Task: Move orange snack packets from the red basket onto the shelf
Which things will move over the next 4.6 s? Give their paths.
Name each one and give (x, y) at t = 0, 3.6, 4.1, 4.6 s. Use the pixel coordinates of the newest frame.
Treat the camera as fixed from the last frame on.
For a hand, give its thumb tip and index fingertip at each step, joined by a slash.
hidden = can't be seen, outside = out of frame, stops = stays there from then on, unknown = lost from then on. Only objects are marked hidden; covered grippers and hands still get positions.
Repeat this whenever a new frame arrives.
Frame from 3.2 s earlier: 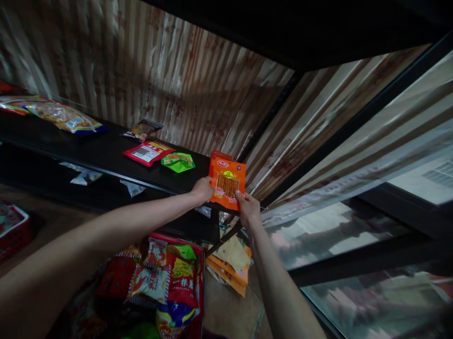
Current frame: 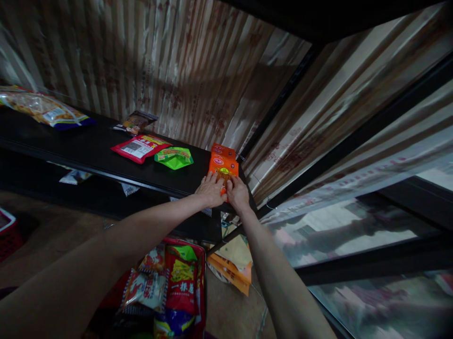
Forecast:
left hand: (227, 195)/(223, 181) (133, 290)/(129, 277) (127, 293)/(131, 280) (109, 311)/(134, 273)
right hand: (229, 181)/(229, 176) (193, 278)/(197, 279) unknown

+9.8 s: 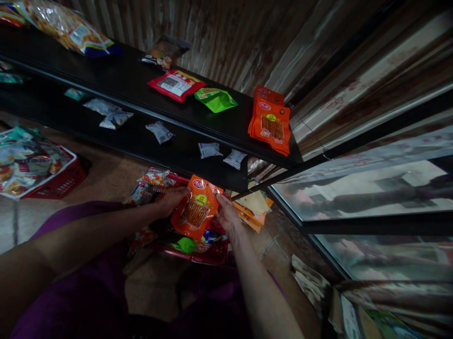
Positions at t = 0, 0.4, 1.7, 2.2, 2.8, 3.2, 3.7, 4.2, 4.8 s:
orange snack packet: (197, 208) (197, 207) (196, 201) (200, 201) (201, 201) (202, 200) (202, 200) (197, 184) (197, 181)
left hand: (191, 189)/(192, 192) (191, 184)/(192, 188) (190, 180)/(190, 182) (191, 193)/(191, 190) (191, 192)/(190, 190) (192, 196)/(192, 194) (193, 201)/(193, 199) (189, 187)/(190, 184) (191, 196)/(196, 180)
right hand: (215, 194)/(215, 194) (215, 193)/(215, 193) (211, 197)/(212, 197) (213, 196)/(215, 196) (213, 195)/(217, 194) (215, 195)/(219, 194) (215, 194)/(218, 194) (208, 201)/(209, 196) (208, 203)/(210, 195)

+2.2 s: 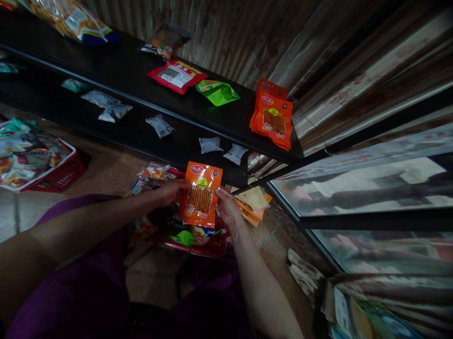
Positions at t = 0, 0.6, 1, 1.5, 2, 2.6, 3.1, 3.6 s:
orange snack packet: (200, 195) (201, 195) (203, 194) (203, 194) (198, 178) (198, 176) stops
left hand: (192, 187)/(192, 184) (191, 186)/(190, 184) (193, 191)/(192, 188) (193, 195)/(194, 193) (189, 182)/(191, 179) (192, 190)/(197, 175) (193, 196)/(197, 183) (193, 197)/(196, 183)

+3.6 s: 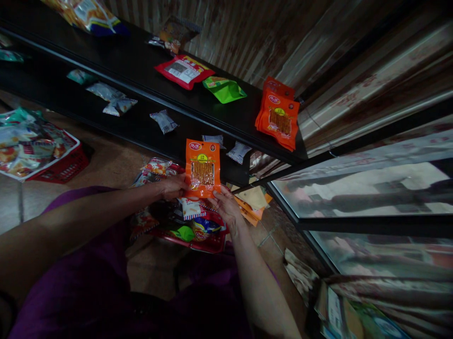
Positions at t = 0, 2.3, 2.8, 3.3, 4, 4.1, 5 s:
orange snack packet: (203, 170) (199, 174) (201, 174) (196, 172) (193, 175) (193, 176) (200, 190)
left hand: (195, 193)/(199, 179) (190, 175)/(188, 174) unknown
right hand: (213, 192)/(214, 185) (208, 196)/(210, 187) (209, 196)/(210, 187) (205, 194)/(203, 183) (188, 205)/(185, 192) (193, 199)/(191, 188) (215, 184)/(215, 183)

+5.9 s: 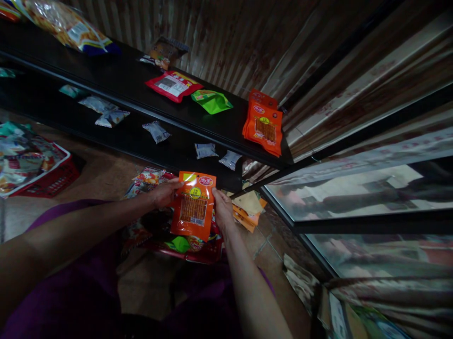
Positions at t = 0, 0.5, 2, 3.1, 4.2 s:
orange snack packet: (194, 205) (198, 200) (194, 190) (194, 182) (197, 178)
left hand: (187, 185)/(189, 181) (190, 194)/(190, 193) (184, 186)/(185, 184) (182, 182)/(184, 179) (189, 191)/(194, 178)
right hand: (212, 189)/(209, 192) (217, 186)/(216, 191) (209, 196)/(211, 185) (207, 201)/(210, 181) unknown

